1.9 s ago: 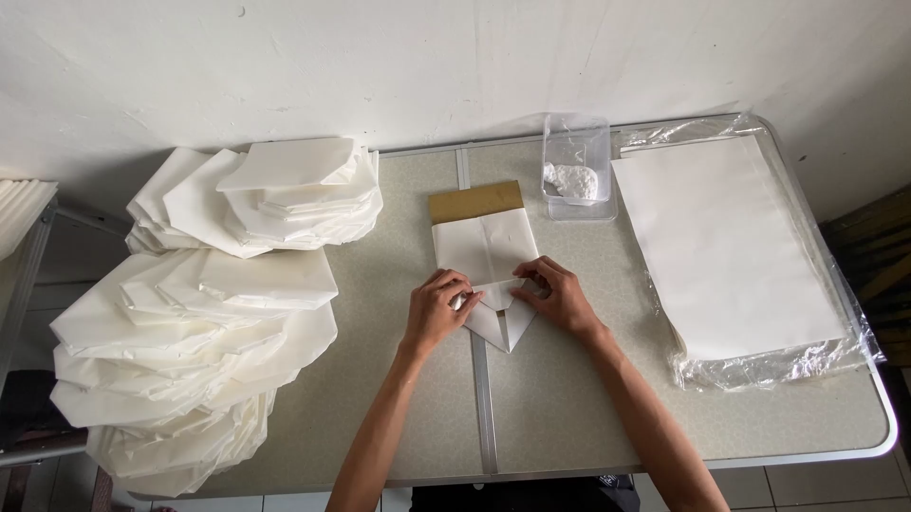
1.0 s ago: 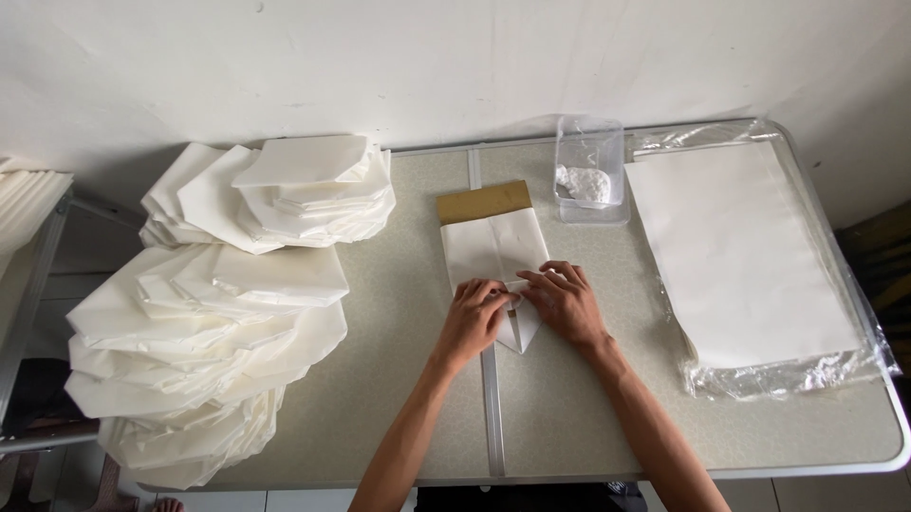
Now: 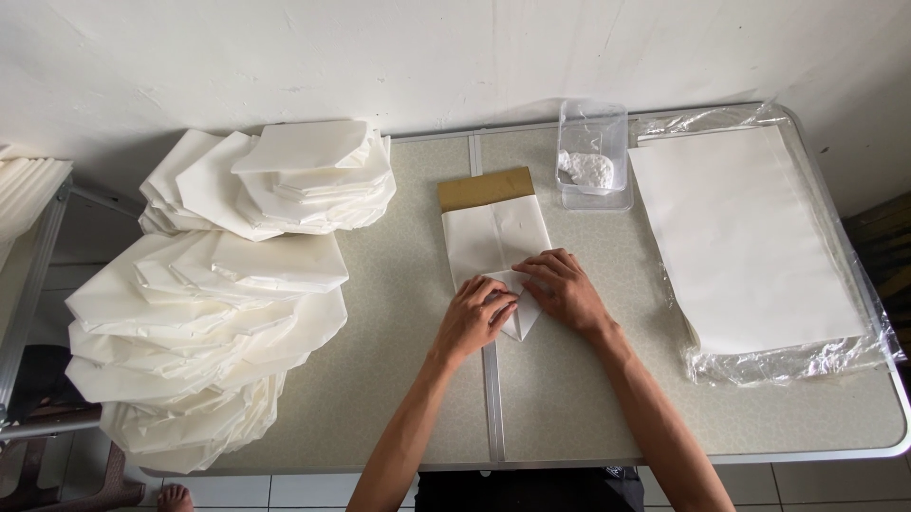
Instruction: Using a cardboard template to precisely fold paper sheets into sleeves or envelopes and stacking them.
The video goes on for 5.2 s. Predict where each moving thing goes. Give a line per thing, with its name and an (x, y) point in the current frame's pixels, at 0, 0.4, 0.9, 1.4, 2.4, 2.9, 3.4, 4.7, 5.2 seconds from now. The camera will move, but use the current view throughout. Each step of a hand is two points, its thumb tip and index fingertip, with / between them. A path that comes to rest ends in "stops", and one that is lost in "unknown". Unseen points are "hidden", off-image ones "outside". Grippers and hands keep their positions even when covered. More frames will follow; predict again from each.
left hand: (514, 306)/(515, 300) (531, 350)/(515, 328) (473, 297)/(481, 266) (478, 275)/(479, 275) (480, 287)/(474, 283) (468, 235)/(460, 291) (469, 311)/(473, 289) (495, 310)/(471, 288) (509, 357)/(476, 301)
right hand: (524, 284)/(515, 269) (529, 284)/(516, 282) (542, 284)/(522, 262) (533, 272)/(528, 250) (477, 298)/(513, 227) (458, 301)/(492, 216) (481, 264)/(483, 248) (510, 330)/(509, 259) (532, 335)/(529, 271)

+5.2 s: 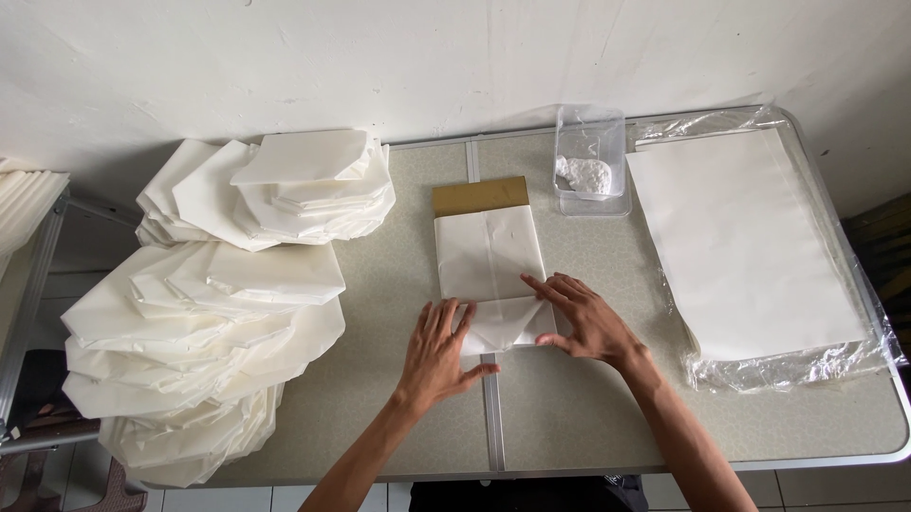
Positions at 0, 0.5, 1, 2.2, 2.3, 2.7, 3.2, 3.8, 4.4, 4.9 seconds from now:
left hand: (506, 367)/(473, 310) (457, 301)/(467, 293) (457, 309)/(454, 310) (515, 292)/(537, 267) (532, 287)/(554, 260) (541, 281)/(552, 255) (541, 281)/(553, 252) (500, 277)/(510, 251) stops
right hand: (530, 345)/(527, 280) (530, 292)/(513, 273) (538, 299)/(522, 274) (536, 295)/(550, 240) (540, 294)/(554, 237) (545, 311)/(552, 242) (548, 303)/(559, 233) (539, 293)/(526, 264) (478, 316)/(442, 294) (483, 310)/(461, 263)

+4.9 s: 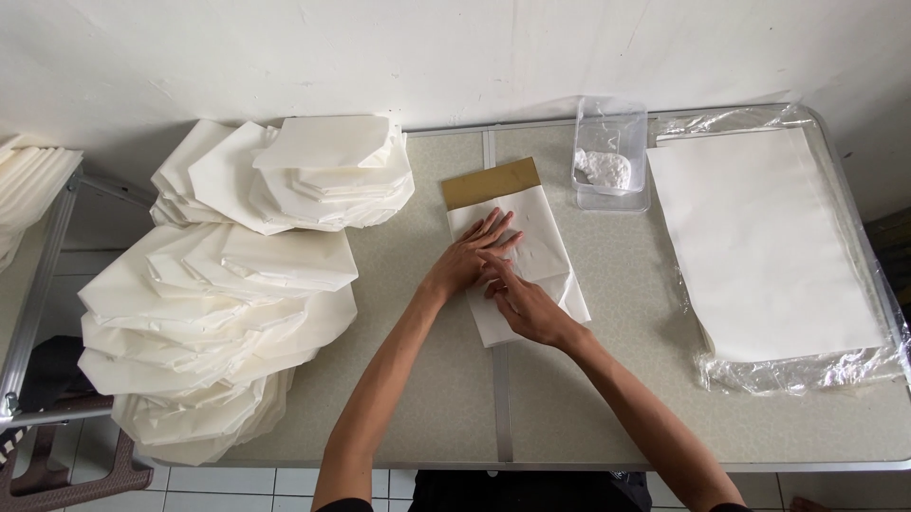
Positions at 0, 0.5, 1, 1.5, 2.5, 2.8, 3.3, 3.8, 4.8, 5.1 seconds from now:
brown cardboard template: (491, 183) (506, 180) stops
left hand: (512, 267)/(524, 237) (495, 286)/(489, 286) (502, 352)/(477, 297) (497, 341)/(490, 297) (522, 275)/(529, 251) (527, 259)/(530, 259) (489, 264)/(504, 265) (482, 297)/(492, 254) (501, 273)/(493, 246) (516, 280)/(537, 259)
right hand: (499, 300)/(478, 253) (553, 295)/(533, 258) (540, 342)/(530, 274) (539, 318)/(524, 267) (532, 282)/(540, 241) (525, 291)/(537, 239) (555, 298)/(551, 253) (552, 286)/(551, 252) (544, 269)/(548, 238) (541, 264)/(548, 234)

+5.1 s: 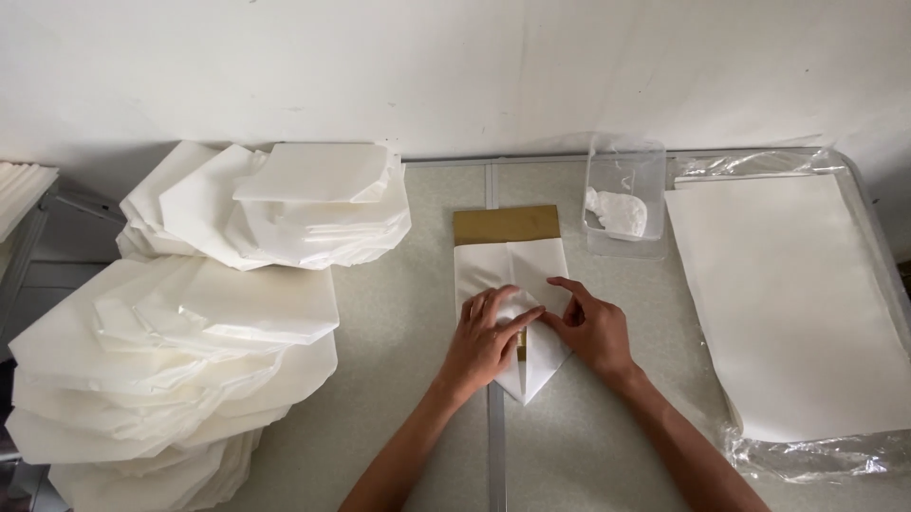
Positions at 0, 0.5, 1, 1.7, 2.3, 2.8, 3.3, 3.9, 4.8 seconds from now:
left hand: (514, 334)/(539, 312) (514, 323)/(526, 281) (526, 333)/(541, 303) (536, 337)/(542, 296) (541, 341)/(535, 288) (538, 336)/(537, 291) (534, 330)/(533, 289) (536, 334)/(545, 295) (517, 318)/(498, 262)
right hand: (543, 316)/(552, 283) (551, 321)/(553, 278) (553, 309)/(559, 282) (551, 300)/(569, 260) (543, 301)/(570, 251) (542, 293)/(556, 244) (568, 330)/(576, 275) (573, 330)/(575, 287) (527, 397)/(541, 311)

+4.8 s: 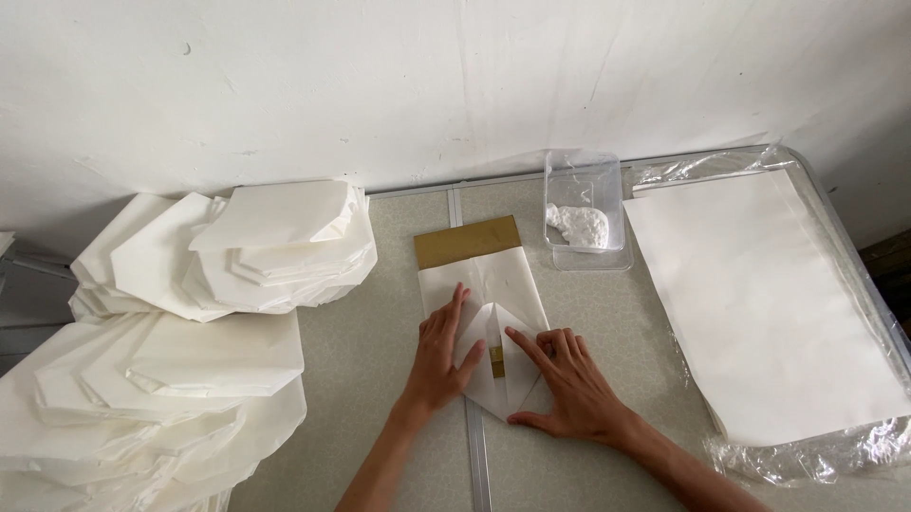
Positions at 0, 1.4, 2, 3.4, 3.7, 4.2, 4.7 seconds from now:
white folded paper sleeve: (488, 327) (498, 323) (501, 325) (493, 346) (494, 341) (492, 350) (492, 351)
brown cardboard template: (467, 242) (479, 241) (482, 241) (480, 257) (486, 253) (482, 261) (478, 263)
left hand: (484, 341)/(459, 286) (481, 351)/(466, 285) (475, 375)/(473, 297) (475, 359)/(475, 351) (473, 358)/(483, 349) (475, 375)/(483, 367) (484, 378)/(474, 337)
right hand: (504, 421)/(509, 331) (489, 394)/(471, 353) (496, 375)/(480, 339) (521, 356)/(518, 328) (525, 355)/(518, 347) (525, 382)/(512, 372) (516, 381)/(510, 351)

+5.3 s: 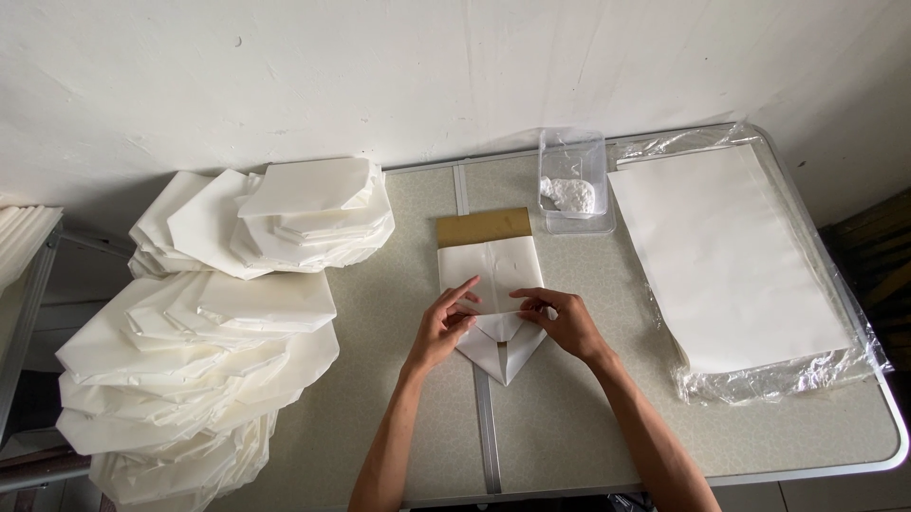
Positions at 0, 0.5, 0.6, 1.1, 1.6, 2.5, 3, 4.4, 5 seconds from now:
white folded paper sleeve: (495, 302) (499, 281) (501, 281) (501, 277) (503, 278) (499, 278) (495, 281) (493, 276) (489, 268)
brown cardboard template: (484, 228) (485, 208) (486, 208) (490, 208) (494, 206) (493, 208) (487, 213) (479, 213) (476, 201)
left hand: (472, 320)/(476, 280) (511, 352)/(506, 339) (519, 364)/(511, 341) (517, 358)/(512, 357) (516, 354)/(517, 342) (499, 334)/(504, 337) (498, 318)/(496, 319) (492, 329)/(491, 334) (491, 314)/(444, 289)
right hand: (520, 315)/(513, 293) (532, 296)/(506, 294) (530, 303)/(506, 294) (512, 305)/(506, 294) (511, 307)/(506, 286) (515, 327)/(501, 295) (512, 336)/(500, 309) (515, 334)/(514, 321) (517, 309)/(537, 268)

